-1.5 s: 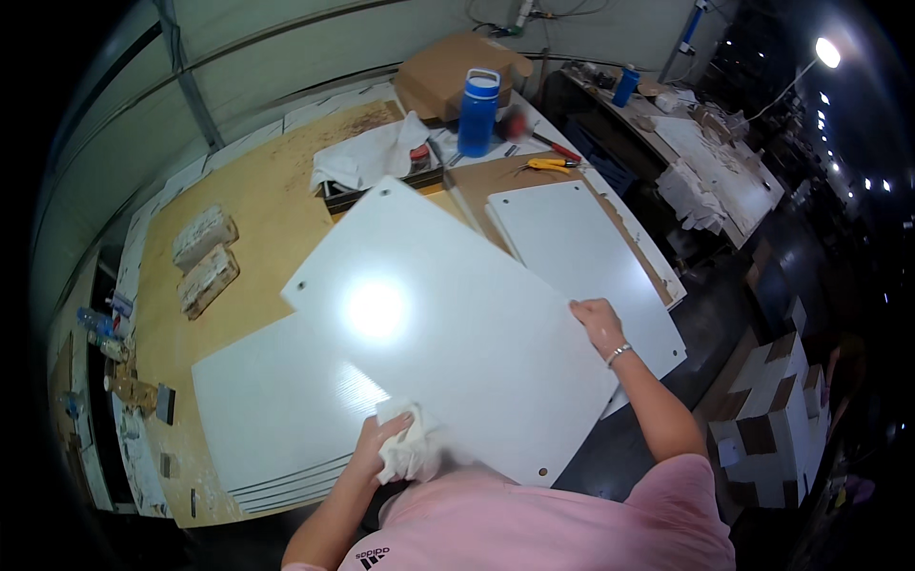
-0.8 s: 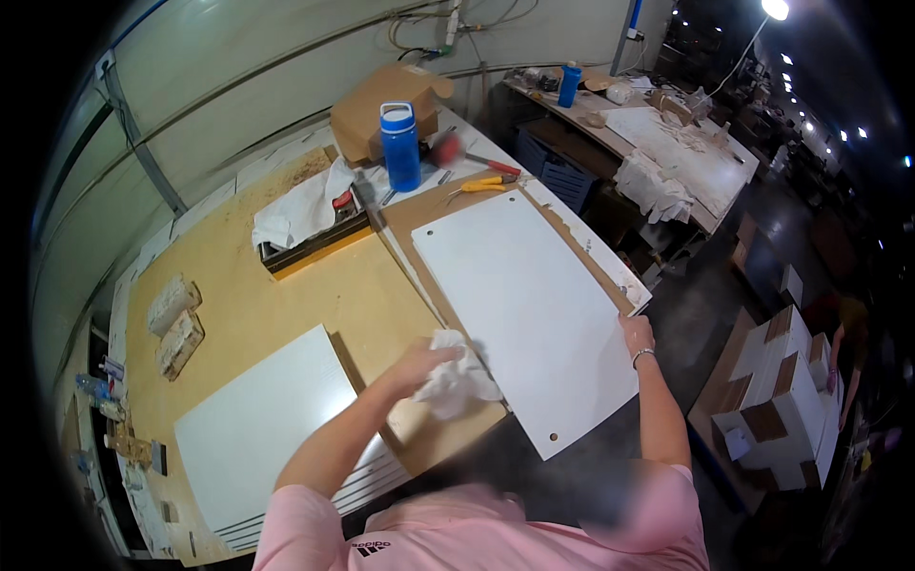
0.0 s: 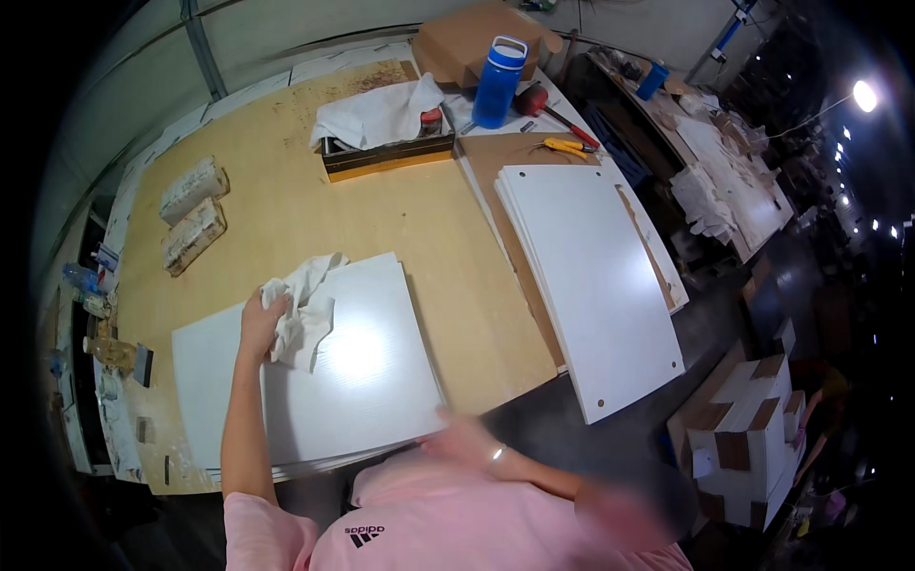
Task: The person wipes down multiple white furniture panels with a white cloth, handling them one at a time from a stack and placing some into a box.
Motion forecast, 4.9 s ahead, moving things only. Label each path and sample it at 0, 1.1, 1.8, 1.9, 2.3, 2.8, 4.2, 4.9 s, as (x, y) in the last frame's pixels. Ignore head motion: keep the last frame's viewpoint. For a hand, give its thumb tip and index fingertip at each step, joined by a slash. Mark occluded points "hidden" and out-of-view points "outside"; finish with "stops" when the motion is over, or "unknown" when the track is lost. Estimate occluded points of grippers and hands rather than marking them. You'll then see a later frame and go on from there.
white wiping cloth: (303, 310) (164, 474) (432, 341) (317, 295) (251, 397) (165, 484) (189, 321) (166, 373)
white panel with corner holes: (315, 364) (307, 375) (302, 368) (302, 368) (302, 368) (247, 379) (333, 364) (324, 361)
left hand: (284, 301)/(276, 289) (170, 476)/(160, 472) (414, 351)/(431, 331) (294, 327)/(298, 302) (299, 416)/(288, 397) (160, 487)/(157, 481) (225, 330)/(212, 308) (165, 381)/(159, 369)
right hand: (436, 408)/(421, 426) (471, 426)/(481, 423) (415, 442)/(381, 404) (416, 437)/(380, 402) (423, 433)/(381, 399) (395, 411)/(358, 392) (409, 289)/(434, 310) (396, 277)/(424, 283)

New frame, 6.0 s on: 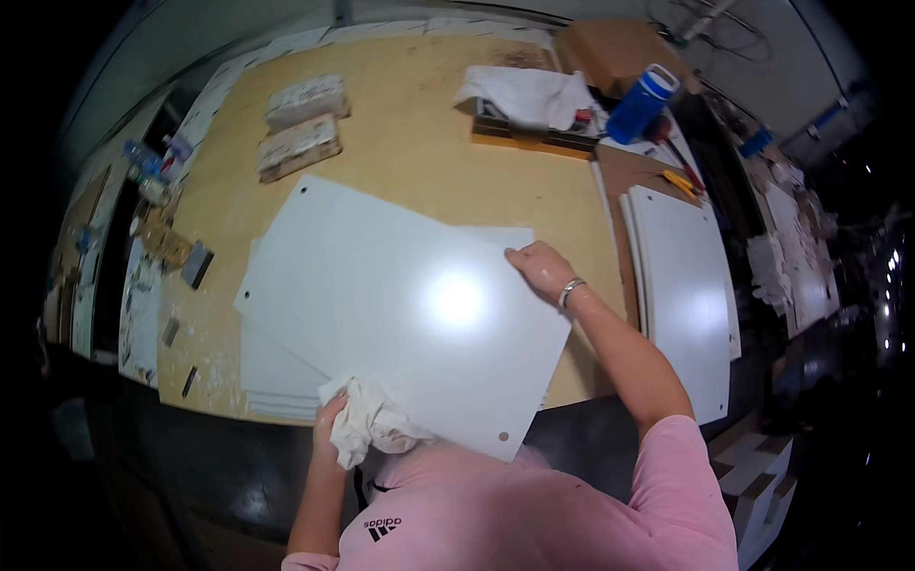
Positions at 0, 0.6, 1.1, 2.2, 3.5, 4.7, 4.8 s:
white wiping cloth: (370, 421) (600, 344) (588, 315) (426, 389) (210, 281) (218, 355) (231, 347)
white panel with corner holes: (407, 314) (703, 321) (696, 315) (658, 314) stops
white panel with corner holes: (274, 364) (274, 364) (274, 364) (416, 315) (375, 305) (230, 337) (229, 327)
left hand: (338, 400)/(353, 388) (610, 316)/(608, 322) (593, 281)/(590, 285) (409, 435)/(426, 419) (213, 297)/(201, 290) (220, 368)/(212, 353) (233, 364)/(226, 347)
right hand: (507, 255)/(523, 275) (713, 360)/(707, 379) (728, 367)/(725, 377) (527, 333)/(527, 317) (537, 356)/(552, 327) (544, 317)/(535, 302) (552, 296)/(551, 284)

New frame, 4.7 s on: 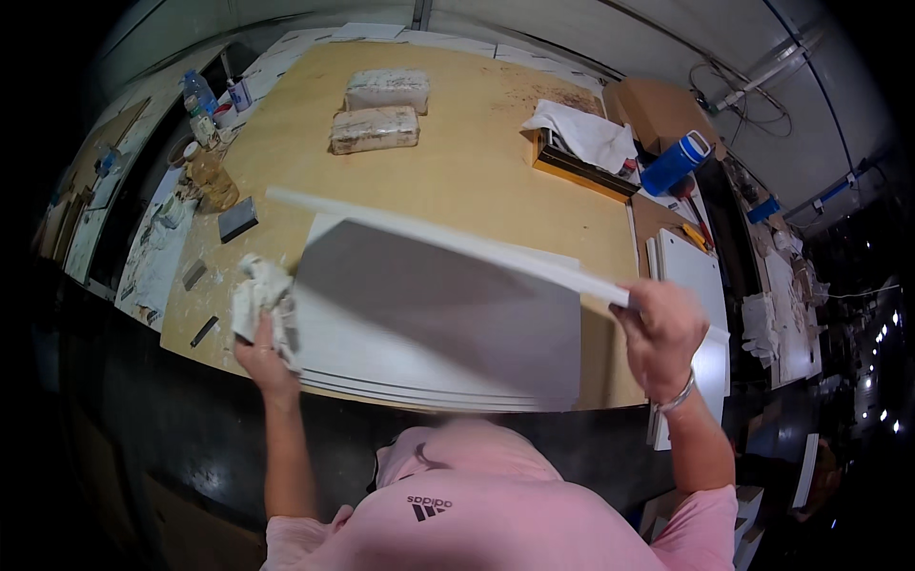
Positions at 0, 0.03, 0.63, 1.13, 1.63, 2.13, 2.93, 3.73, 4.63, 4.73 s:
white wiping cloth: (265, 303) (285, 296) (567, 357) (385, 222) (387, 304) (473, 321) (429, 200) (480, 247) (518, 272) (520, 272)
white panel with corner holes: (457, 246) (476, 233) (483, 293) (480, 324) (499, 323) (498, 317) (548, 309) (542, 328) (557, 336) (561, 335)
left hand: (266, 316)/(257, 299) (285, 314)/(277, 296) (555, 410)/(587, 382) (439, 251)/(429, 226) (387, 336)/(389, 306) (498, 372)/(510, 340) (471, 249)/(450, 187) (539, 310)/(528, 243) (557, 332)/(562, 275) (560, 332)/(567, 277)
right hand: (630, 309)/(630, 294) (638, 294)/(641, 284) (608, 302)/(612, 312) (581, 285)/(574, 307) (563, 295)/(563, 319) (560, 313)/(573, 323) (579, 320)/(599, 327) (587, 307)/(595, 323) (599, 293)/(590, 326) (600, 291)/(591, 326)

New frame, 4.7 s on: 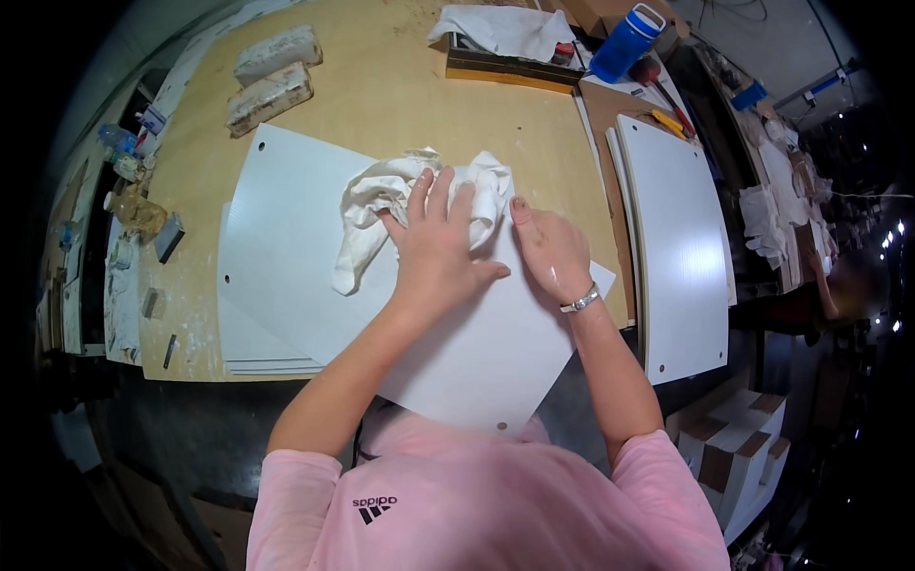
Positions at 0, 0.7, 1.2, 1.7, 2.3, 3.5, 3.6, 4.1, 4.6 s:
white wiping cloth: (410, 200) (231, 344) (264, 313) (391, 324) (397, 326) (601, 301) (614, 299) (397, 199) (534, 314)
white panel with corner holes: (407, 283) (397, 272) (401, 272) (403, 275) (406, 281) (671, 264) (676, 261) (678, 244) (678, 244)
white panel with corner holes: (258, 329) (258, 329) (258, 329) (258, 329) (258, 329) (258, 329) (258, 329) (258, 329) (367, 276)
left hand: (481, 260)/(470, 192) (257, 365)/(246, 349) (320, 319)/(290, 294) (426, 371)/(422, 328) (448, 392)/(436, 341) (618, 285)/(617, 288) (627, 283)/(624, 287) (408, 177)/(409, 169) (498, 345)/(517, 310)
right hand: (514, 201)/(523, 246) (499, 218)/(531, 244) (504, 227)/(536, 246) (503, 225)/(529, 244) (494, 222)/(516, 240) (706, 304)/(701, 323) (710, 304)/(706, 322) (687, 316)/(685, 316) (502, 362)/(490, 360)

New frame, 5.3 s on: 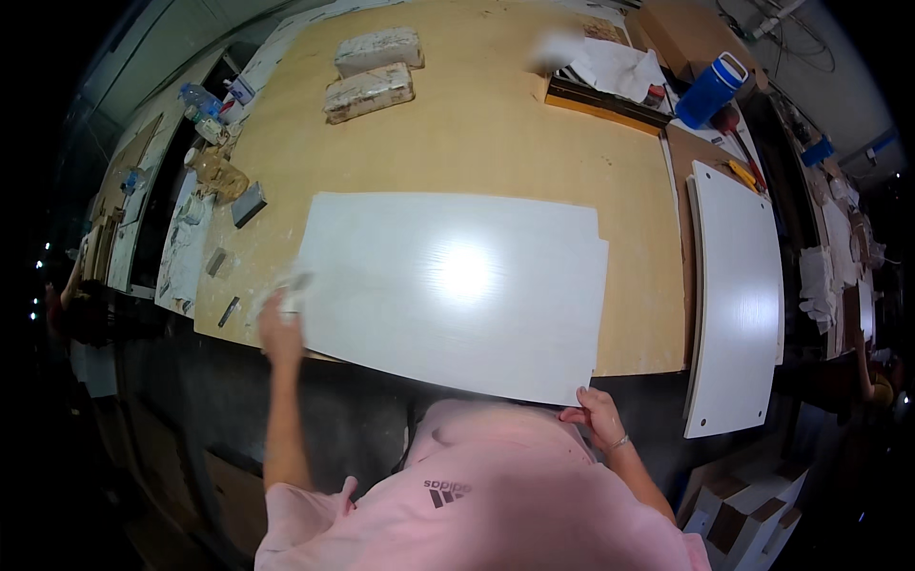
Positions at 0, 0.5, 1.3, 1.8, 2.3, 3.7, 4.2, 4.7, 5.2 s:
white wiping cloth: (289, 295) (487, 228) (234, 346) (454, 345) (594, 354) (349, 286) (484, 307) (661, 292) (656, 292)
white panel with corner holes: (450, 288) (441, 284) (441, 284) (498, 221) (498, 269) (499, 259) (589, 250) (719, 306) (725, 303)
left hand: (305, 318)/(289, 302) (512, 268)/(518, 244) (231, 341)/(226, 333) (440, 323)/(456, 318) (585, 423)/(610, 394) (337, 274)/(346, 268) (478, 281)/(495, 280) (683, 280)/(679, 285) (673, 285)/(671, 286)
right hand: (575, 395)/(570, 394) (541, 397)/(528, 357) (552, 394)/(535, 358) (644, 232)/(657, 252) (637, 270)/(644, 295) (642, 274)/(649, 296) (693, 309)/(700, 332) (757, 372)/(746, 393) (696, 306)/(723, 273)

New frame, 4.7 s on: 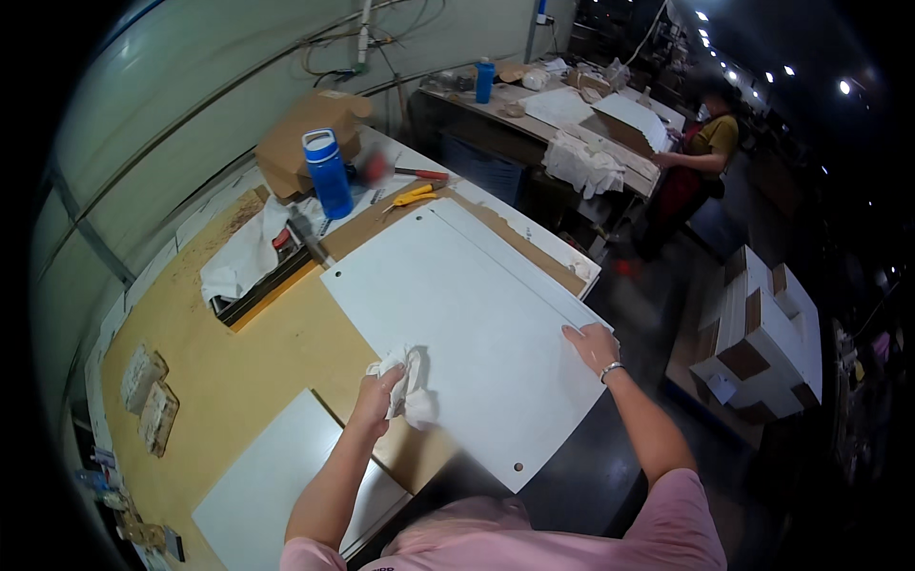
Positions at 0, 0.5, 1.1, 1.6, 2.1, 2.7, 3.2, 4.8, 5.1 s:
white wiping cloth: (406, 385) (408, 385) (412, 385) (310, 433) (272, 449) stops
white panel with corner holes: (465, 335) (469, 325) (462, 317) (449, 316) stops
small dark metal blade: outside outside outside outside outside outside (409, 284) (498, 272) hidden
left hand: (398, 369)/(407, 369) (404, 375)/(408, 373) (412, 376)/(415, 372) (306, 440)/(289, 442) outside outside (389, 304)/(389, 299) (476, 296)/(476, 293) (489, 409)/(491, 408)
right hand: (563, 328)/(579, 346) (434, 369)/(431, 319) (431, 334)/(433, 288) (448, 309)/(439, 271) (478, 324)/(473, 296) (480, 384)/(481, 350) (566, 402)/(594, 369) (610, 361)/(626, 345) (556, 332)/(580, 309)

